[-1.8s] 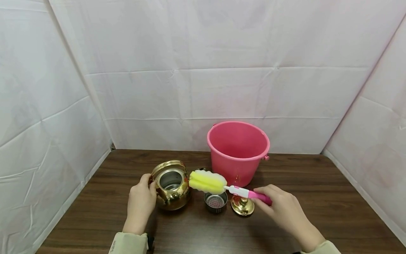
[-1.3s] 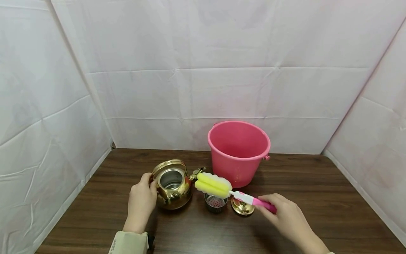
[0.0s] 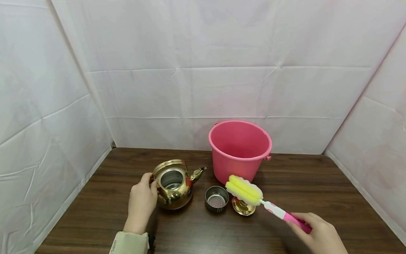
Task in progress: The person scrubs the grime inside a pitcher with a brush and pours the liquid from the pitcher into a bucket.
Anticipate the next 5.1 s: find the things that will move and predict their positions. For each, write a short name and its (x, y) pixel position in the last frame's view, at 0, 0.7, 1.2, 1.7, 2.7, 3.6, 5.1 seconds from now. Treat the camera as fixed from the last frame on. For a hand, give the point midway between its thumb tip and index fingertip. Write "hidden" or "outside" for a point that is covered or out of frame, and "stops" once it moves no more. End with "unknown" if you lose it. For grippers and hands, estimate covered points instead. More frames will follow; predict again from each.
yellow sponge brush with pink handle: (264, 202) (287, 204) (287, 200) (286, 202) (277, 205) (282, 208) (278, 203)
right hand: (288, 217) (310, 219) (305, 213) (304, 216) (288, 231) (292, 232) (264, 205)

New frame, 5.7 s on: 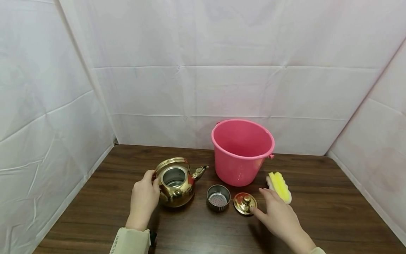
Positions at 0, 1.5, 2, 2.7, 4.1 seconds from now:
right hand: (255, 195) (219, 186) (208, 181) (195, 172) (190, 172)

